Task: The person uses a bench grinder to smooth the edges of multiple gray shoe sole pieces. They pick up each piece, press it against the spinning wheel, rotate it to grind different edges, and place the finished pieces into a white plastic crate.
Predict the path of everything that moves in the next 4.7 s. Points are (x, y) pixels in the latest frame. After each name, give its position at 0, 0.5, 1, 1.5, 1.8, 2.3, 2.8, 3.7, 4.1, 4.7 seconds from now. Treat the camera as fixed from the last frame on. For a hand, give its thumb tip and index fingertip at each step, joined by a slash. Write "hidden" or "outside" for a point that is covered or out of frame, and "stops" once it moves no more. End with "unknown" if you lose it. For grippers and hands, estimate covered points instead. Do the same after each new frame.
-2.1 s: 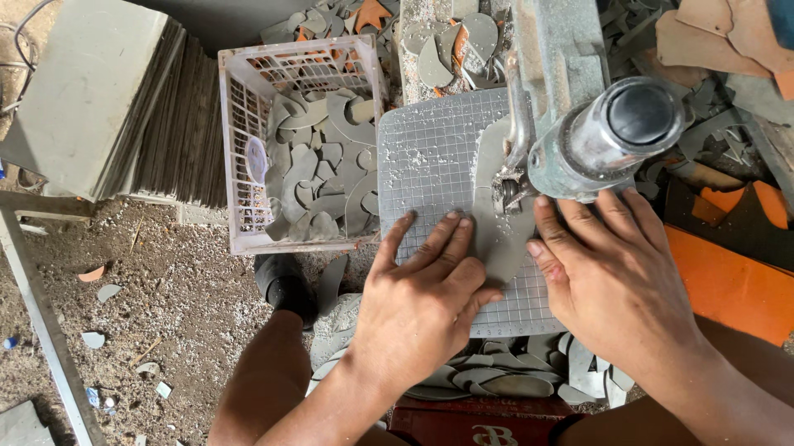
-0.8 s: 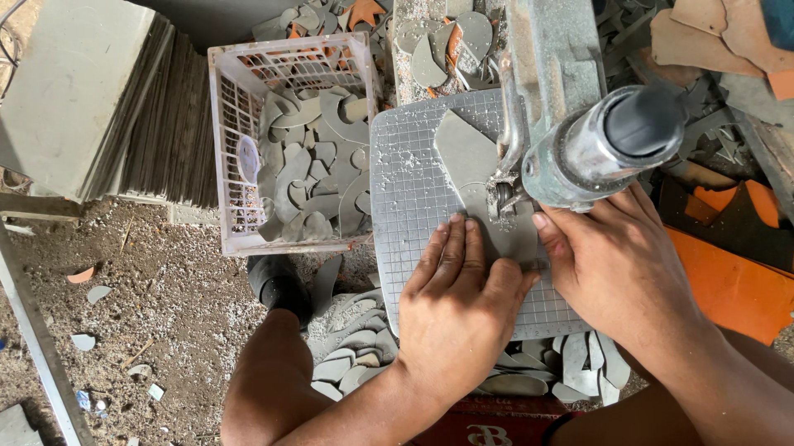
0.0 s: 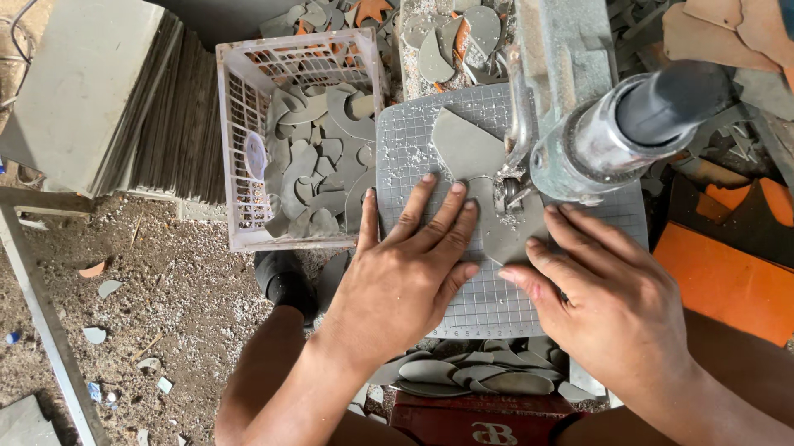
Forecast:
gray curved sole piece: (486, 183) (484, 177) (477, 165) (472, 158) (468, 154) (462, 149) (457, 145) (433, 128) (323, 149) (323, 149)
left hand: (476, 268)/(470, 207) (476, 268)/(470, 210) (474, 268)/(469, 212) (472, 268)/(469, 209) (471, 265)/(469, 209) (472, 265)/(470, 206) (471, 263)/(467, 205) (452, 214)/(445, 162) (308, 146)/(222, 105) (219, 205)/(223, 223)
right hand: (515, 276)/(537, 244) (529, 255)/(542, 231) (537, 243)/(546, 226) (550, 226)/(547, 226) (553, 221)/(547, 216) (545, 206)/(556, 192) (541, 196)/(557, 180) (564, 167)/(558, 148) (582, 229)/(575, 208) (477, 349)/(468, 334)

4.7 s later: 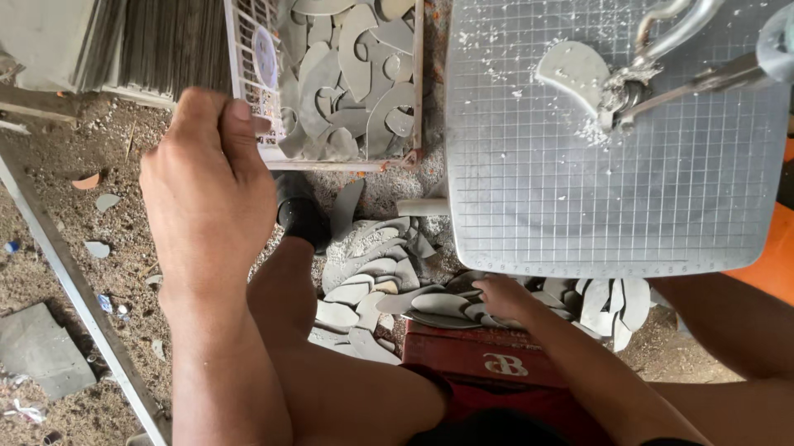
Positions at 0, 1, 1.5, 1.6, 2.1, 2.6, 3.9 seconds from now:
gray curved sole piece: hidden (493, 329) (624, 181) (623, 175) (613, 158) (608, 156) (603, 152)
left hand: (236, 101)/(240, 127) (318, 129)/(300, 109) (550, 256)/(550, 208) (547, 242)/(546, 205) (560, 217)/(556, 180) (558, 217)/(555, 184) (522, 160)/(497, 130)
right hand: (484, 298)/(474, 284) (537, 329)/(514, 314) (669, 171)/(681, 114) (663, 192)/(664, 126) (678, 171)/(670, 117) (662, 175)/(680, 135) (618, 204)/(666, 149)

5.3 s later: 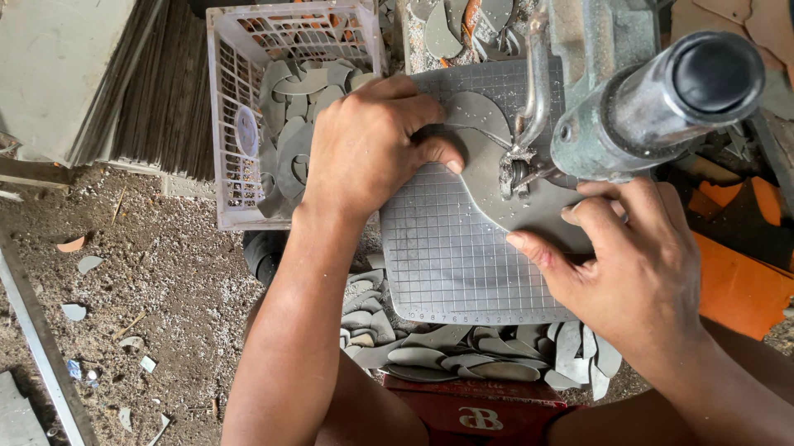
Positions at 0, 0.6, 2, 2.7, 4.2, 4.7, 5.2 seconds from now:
small gray crescent offcut: (478, 114) (498, 68) hidden hidden hidden hidden hidden
left hand: (461, 159)/(441, 111) (480, 104)/(484, 62) (508, 278)/(473, 205) (516, 251)/(470, 180) (480, 189)/(486, 125) (527, 253)/(480, 219) (513, 240)/(484, 201)
right hand: (513, 245)/(576, 223) (522, 265)/(578, 219) (603, 255)/(578, 235) (552, 279)/(559, 244) (488, 257)/(519, 226) (549, 236)/(546, 178) (544, 226)/(544, 183)

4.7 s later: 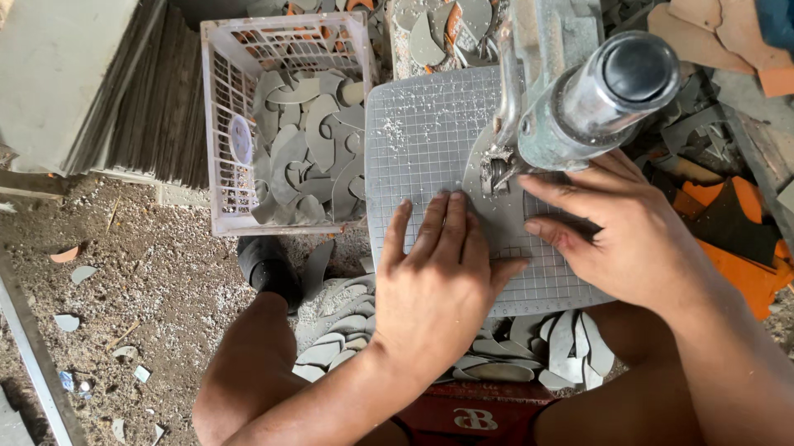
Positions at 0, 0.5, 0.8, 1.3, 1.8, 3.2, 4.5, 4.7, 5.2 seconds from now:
gray curved sole piece: (499, 204) (497, 192) (497, 186) (494, 175) (489, 160) (487, 111) (290, 108) stops
gray curved sole piece: hidden hidden hidden hidden hidden hidden hidden (493, 310) (697, 204)
left hand: (514, 250)/(469, 219) (500, 238)/(472, 201) (494, 229)/(471, 194) (485, 217)/(473, 177) (482, 206)/(473, 173) (464, 148)/(475, 124) (202, 190)/(192, 192) (212, 193)/(200, 195) (354, 212)/(339, 207)
right hand: (535, 234)/(530, 178) (530, 224)/(529, 183) (533, 225)/(527, 182) (531, 220)/(528, 179) (526, 214)/(526, 174) (524, 202)/(525, 172) (464, 337)/(456, 326) (513, 313)/(515, 306) (636, 293)/(638, 271)

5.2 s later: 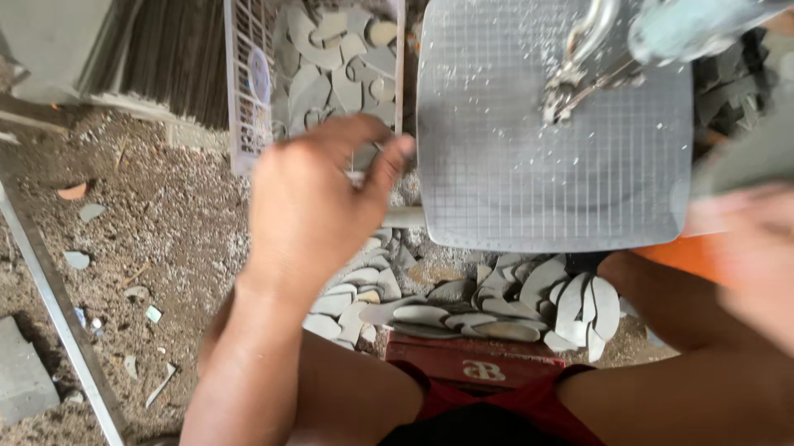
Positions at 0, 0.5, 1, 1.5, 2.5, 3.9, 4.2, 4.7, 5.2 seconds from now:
gray curved sole piece: (748, 167) (570, 169) (573, 160) (574, 156) (567, 152) (564, 143) stops
left hand: (403, 144)/(384, 140) (525, 242)/(512, 196) (526, 206)/(520, 176) (533, 203)/(524, 175) (503, 165)/(489, 133) (498, 115)/(461, 85) (497, 107)/(466, 90) (554, 206)/(513, 144) (560, 197)/(511, 126)
right hand: (669, 259)/(673, 237) (604, 208)/(600, 158) (636, 174)/(624, 140) (632, 167)/(621, 124) (600, 189)/(615, 147) (573, 192)/(608, 159) (566, 198)/(601, 161) (646, 184)/(628, 178) (613, 217)/(610, 194)

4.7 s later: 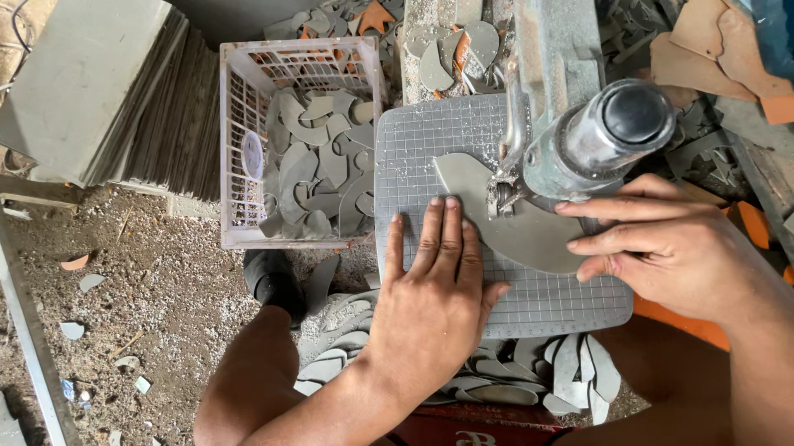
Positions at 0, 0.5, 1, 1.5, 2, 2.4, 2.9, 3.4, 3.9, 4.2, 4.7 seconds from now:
gray curved sole piece: (515, 223) (513, 222) (510, 218) (510, 215) (506, 216) (506, 214) (503, 213) (499, 212) (497, 211) (494, 211) (494, 203)
left hand: (504, 284)/(465, 226) (508, 276)/(461, 210) (502, 262)/(460, 195) (488, 245)/(463, 180) (479, 229)/(467, 169) (475, 220)/(470, 160) (475, 210)/(477, 150) (477, 195)/(483, 141) (476, 225)/(454, 183) (499, 260)/(468, 230) (493, 247)/(470, 216)
right hand: (598, 255)/(579, 251) (569, 287)/(562, 267) (541, 308)/(550, 275) (519, 305)/(538, 268) (504, 302)/(525, 262) (503, 294)/(524, 257) (487, 288)/(517, 257) (473, 277)/(513, 252) (498, 270)/(533, 216) (531, 269)/(532, 207) (529, 261)/(531, 205)

